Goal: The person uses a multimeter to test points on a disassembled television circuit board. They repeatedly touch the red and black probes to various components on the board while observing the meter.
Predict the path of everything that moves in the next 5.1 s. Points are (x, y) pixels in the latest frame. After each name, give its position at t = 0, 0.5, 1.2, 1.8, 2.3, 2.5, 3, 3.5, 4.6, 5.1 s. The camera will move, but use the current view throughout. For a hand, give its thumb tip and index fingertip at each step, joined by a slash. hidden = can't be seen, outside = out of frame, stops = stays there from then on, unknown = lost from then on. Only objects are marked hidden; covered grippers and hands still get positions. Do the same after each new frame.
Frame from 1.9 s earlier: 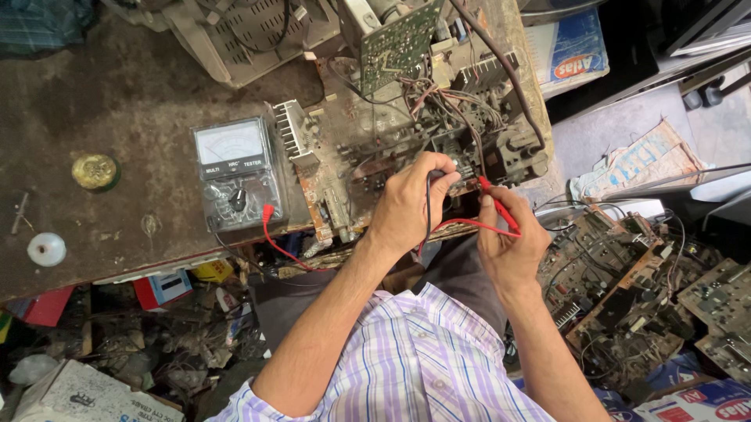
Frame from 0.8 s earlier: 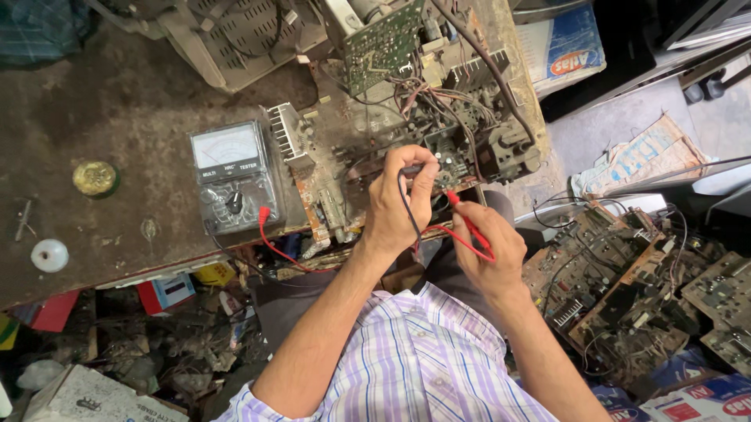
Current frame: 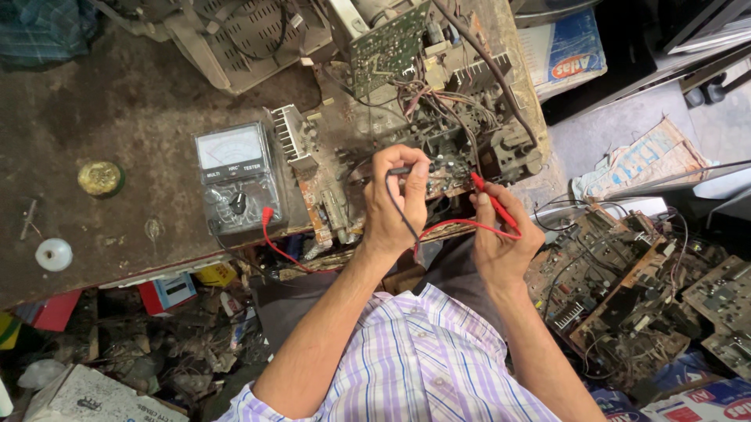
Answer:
red multimeter probe: (495, 203) (489, 229) (445, 262) (469, 233) (466, 239) (464, 236) stops
right hand: (484, 197)/(488, 185) (475, 221)/(483, 214) (435, 259)/(436, 245) (464, 239)/(463, 226) (460, 236)/(461, 226) (456, 234)/(459, 222) (455, 234)/(458, 220) (455, 235)/(458, 221) (451, 226)/(451, 215) (452, 227)/(453, 218)

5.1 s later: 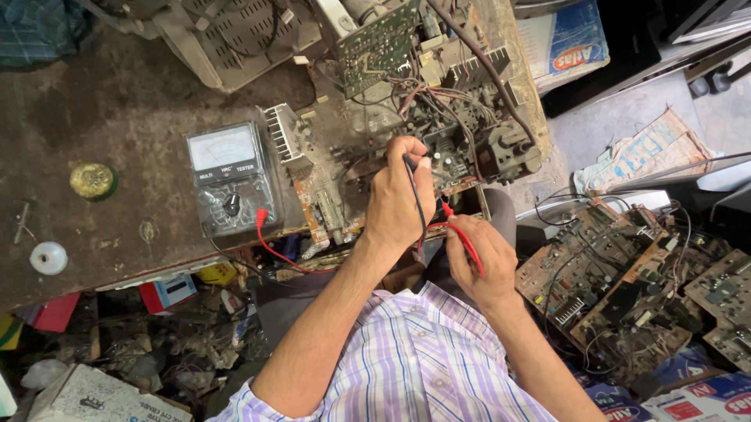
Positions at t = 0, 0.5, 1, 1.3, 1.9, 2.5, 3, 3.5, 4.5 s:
right hand: (453, 228)/(454, 219) (449, 228)/(452, 218) (450, 228)/(452, 219) (451, 229)/(453, 218) (450, 230)/(452, 219) (458, 226)/(462, 213) stops

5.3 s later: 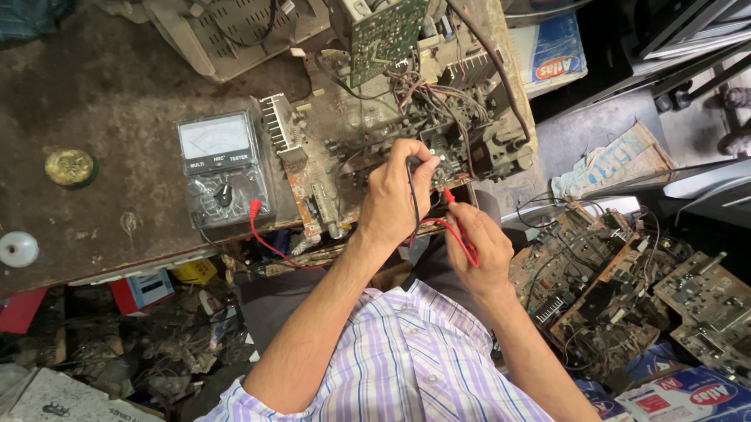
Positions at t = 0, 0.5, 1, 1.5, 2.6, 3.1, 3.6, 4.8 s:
red multimeter probe: (460, 223) (461, 220) (471, 216) (500, 258) (510, 249) (474, 247) (484, 247) (479, 229)
black multimeter probe: (415, 161) (416, 160) (421, 155) (406, 156) (409, 147) (412, 160) (421, 167) (418, 156)
television main circuit board: (393, 138) (393, 138) (393, 138) (393, 138) (393, 138) (393, 138) (412, 137) (420, 135)
left hand: (434, 160)/(422, 154) (434, 160)/(422, 152) (437, 158)/(425, 152) (425, 156)/(408, 144) (425, 159)/(415, 137) (427, 162)/(415, 144) (435, 170)/(423, 159) (435, 161)/(422, 144)
right hand: (449, 216)/(455, 205) (452, 213)/(457, 202) (459, 209)/(466, 200) (489, 238)/(500, 237) (488, 231)/(493, 221) (457, 228)/(467, 223) (464, 230)/(473, 230) (463, 211)/(473, 212)

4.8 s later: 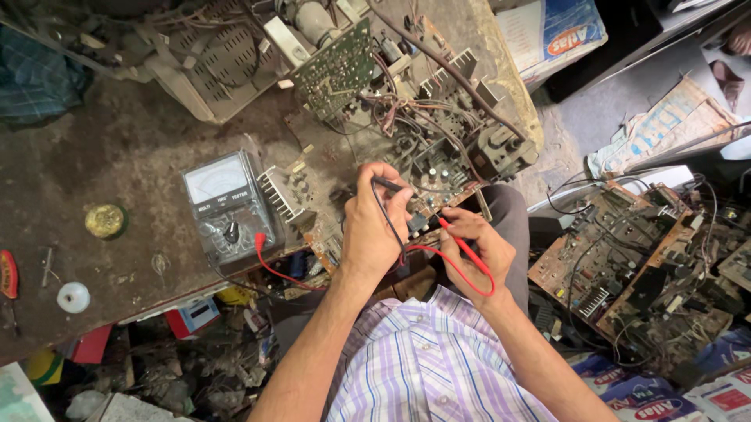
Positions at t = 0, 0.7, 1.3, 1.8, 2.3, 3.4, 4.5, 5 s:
red multimeter probe: (462, 245) (457, 240) (457, 241) (489, 288) (386, 281) (395, 177) (387, 177) (389, 172)
black multimeter probe: (390, 185) (387, 184) (390, 188) (458, 302) hidden (465, 247) (462, 242) (464, 240)
left hand: (407, 188)/(392, 173) (403, 189)/(385, 166) (404, 192)/(392, 173) (472, 307)/(456, 283) (418, 266)/(416, 249) (410, 186)/(402, 177) stops
right hand: (445, 229)/(454, 230) (438, 224)/(446, 225) (438, 230)/(444, 227) (488, 294)/(475, 277) (540, 320)/(552, 282) (447, 233)/(455, 226) (444, 225)/(458, 229) (442, 228)/(456, 231)

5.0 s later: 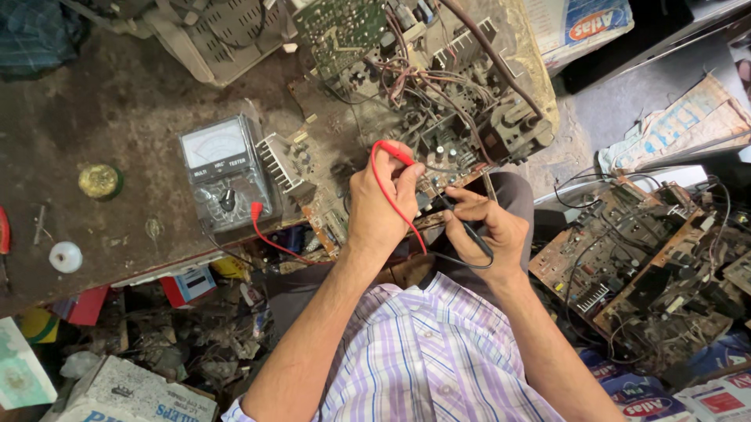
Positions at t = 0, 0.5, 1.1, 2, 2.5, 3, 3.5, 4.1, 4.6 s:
red multimeter probe: (397, 152) (399, 154) (399, 157) (408, 155) (406, 156) (403, 186) (267, 279) (420, 293) (545, 304)
black multimeter probe: (468, 227) (466, 222) (466, 225) (468, 227) (469, 230) (466, 241) (524, 279) (470, 277) (428, 274)
left hand: (416, 166)/(406, 155) (417, 167)/(406, 156) (418, 167)/(407, 155) (424, 169)/(414, 160) (422, 168)/(413, 159) (423, 185)/(410, 176) (285, 259)/(269, 250) (477, 290)/(497, 269) (414, 299)/(431, 301)
right hand: (447, 214)/(461, 218) (446, 212)/(458, 215) (447, 212)/(458, 216) (449, 213)/(462, 216) (448, 213)/(461, 217) (451, 230)/(460, 228) (536, 285)/(522, 245) (489, 313)/(472, 304) (513, 315)/(496, 293)

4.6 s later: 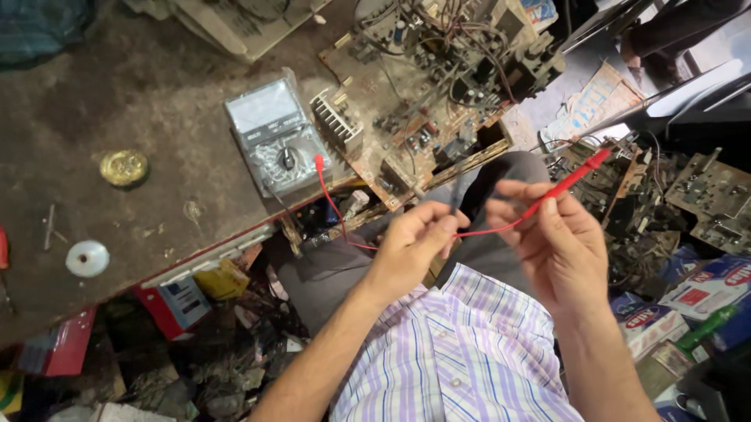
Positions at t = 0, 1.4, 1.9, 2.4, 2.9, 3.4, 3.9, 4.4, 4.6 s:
red multimeter probe: (575, 178) (391, 220) (457, 222) (407, 231) (335, 243) (228, 261) (174, 221) (341, 140) (389, 122)
black multimeter probe: (458, 199) (594, 183) (429, 212) (132, 262) (484, 237) (528, 212) (577, 185) (626, 158) (569, 184)
left hand: (452, 223)/(464, 226) (412, 222)/(426, 225) (462, 226)/(469, 221) (223, 296)/(174, 251) (487, 302)/(472, 210) (261, 219)/(257, 184) (124, 236)/(159, 209) (352, 139)/(357, 131) (406, 119)/(401, 116)
right hand: (549, 199)/(529, 187) (598, 178)/(568, 174) (474, 247)/(452, 234) outside/(682, 166) (493, 259)/(476, 279) (722, 179)/(677, 175) (652, 173)/(597, 178) (688, 152)/(620, 159) (627, 168)/(569, 184)

